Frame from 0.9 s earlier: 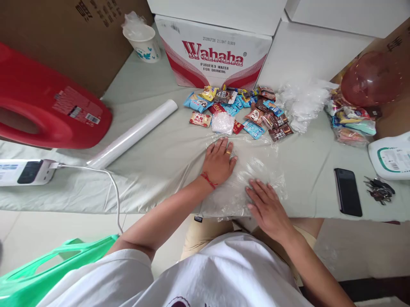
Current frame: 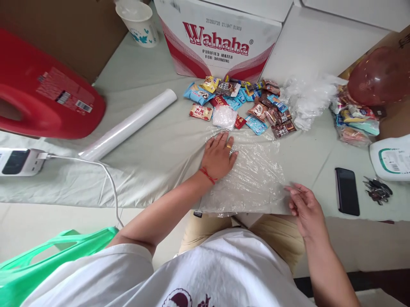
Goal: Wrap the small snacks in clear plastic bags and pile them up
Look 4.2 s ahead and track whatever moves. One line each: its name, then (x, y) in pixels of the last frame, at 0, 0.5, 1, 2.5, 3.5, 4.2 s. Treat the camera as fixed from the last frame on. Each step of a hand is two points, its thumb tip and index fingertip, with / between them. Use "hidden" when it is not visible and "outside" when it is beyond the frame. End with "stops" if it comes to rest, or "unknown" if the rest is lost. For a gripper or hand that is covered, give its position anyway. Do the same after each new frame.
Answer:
right hand: (290, 190)/(294, 186) (290, 187)/(292, 191) (293, 196)/(295, 202) (287, 191)/(286, 189) (286, 191)/(295, 194) (290, 195)/(287, 188)

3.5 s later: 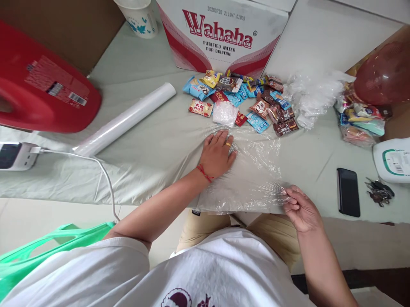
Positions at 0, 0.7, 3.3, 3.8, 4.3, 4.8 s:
right hand: (286, 192)/(295, 195) (290, 196)/(287, 188) (327, 115)/(336, 107) (290, 112)/(288, 108) (285, 137)/(285, 119) (299, 132)/(286, 119)

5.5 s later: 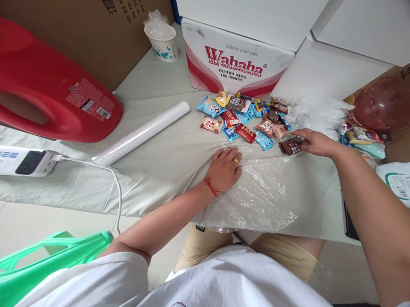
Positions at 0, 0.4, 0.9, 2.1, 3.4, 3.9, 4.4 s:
dark brown snack packet: (291, 147) (296, 145) (300, 170) hidden (250, 183) (247, 185) (247, 185)
right hand: (298, 148)/(285, 137) (297, 153)/(301, 148) (298, 176)/(301, 162) unknown

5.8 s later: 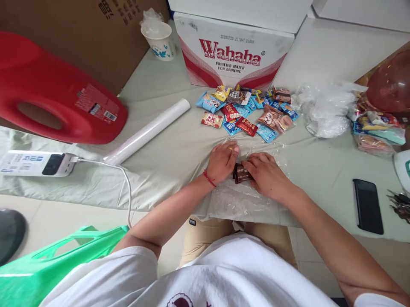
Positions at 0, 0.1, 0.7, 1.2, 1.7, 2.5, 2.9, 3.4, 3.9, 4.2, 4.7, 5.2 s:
clear plastic sheet: (247, 179) (247, 179) (247, 179) (250, 181) (246, 176) (249, 167) (252, 167) (252, 171) (254, 172) (255, 173) stops
left hand: (238, 148)/(241, 150) (238, 147)/(241, 150) (238, 146)/(241, 150) (237, 145)/(241, 153) (236, 144)/(241, 151) (232, 177)/(229, 157) (204, 159)/(202, 150) (243, 178)/(250, 172) (245, 180)/(252, 172) (246, 180)/(252, 173) (245, 181)/(252, 176) (211, 154)/(208, 147)
right hand: (252, 177)/(241, 165) (252, 176)/(240, 166) (250, 179)/(243, 162) (264, 209)/(267, 191) (265, 184)/(260, 184) (250, 154)/(251, 157) (249, 158)/(251, 160) (261, 153)/(261, 156) (282, 160)/(282, 161) (255, 144)/(255, 138) (257, 181)/(244, 174) (246, 189)/(235, 177)

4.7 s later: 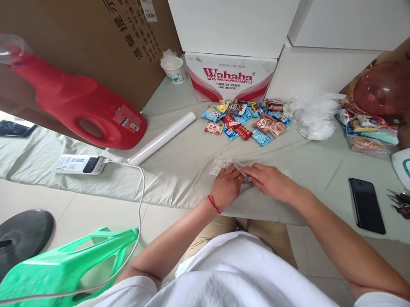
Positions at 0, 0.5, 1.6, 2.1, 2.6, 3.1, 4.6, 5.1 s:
clear plastic sheet: (247, 173) (248, 172) (253, 179) (244, 172) (237, 169) (270, 184) (370, 147) (369, 147)
dark brown snack packet: (245, 176) (241, 171) (245, 176) (243, 174) (237, 170) (270, 184) (370, 148) (369, 148)
dark brown snack packet: (245, 172) (242, 168) (246, 173) (243, 171) (237, 168) (270, 183) (370, 146) (369, 146)
left hand: (241, 179)/(248, 174) (211, 155)/(210, 150) (240, 180)/(243, 171) (240, 180)/(243, 173) (231, 170)/(230, 163) (262, 194)/(272, 185) (271, 167)/(272, 162) (273, 166)/(272, 162)
right hand: (251, 177)/(240, 172) (242, 186)/(233, 176) (270, 166)/(270, 170) (251, 168)/(255, 173) (243, 165)/(242, 167) (283, 181)/(270, 182) (370, 155)/(381, 149) unknown

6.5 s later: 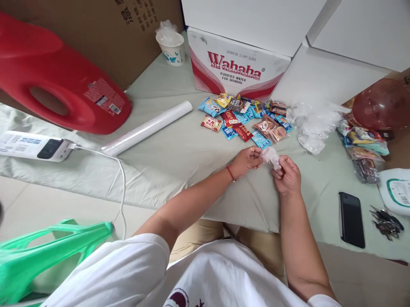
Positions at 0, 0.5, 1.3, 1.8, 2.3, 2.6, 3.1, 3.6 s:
crumpled clear plastic wrap: (271, 157) (270, 157) (259, 157) (262, 160) (265, 160) (272, 160) (273, 154) (267, 152)
left hand: (270, 160)/(262, 155) (267, 156)/(262, 154) (268, 163)/(262, 147) (269, 164)/(260, 153) (269, 158)/(261, 158) (259, 147)/(252, 148) (265, 150)/(263, 154) (259, 145)/(257, 147)
right hand: (278, 159)/(279, 163) (280, 161)/(280, 161) (268, 163)/(266, 162) (266, 163)/(266, 163) (267, 162)/(271, 159) (286, 159)/(287, 159) (290, 158)/(290, 157) (277, 159)/(279, 159)

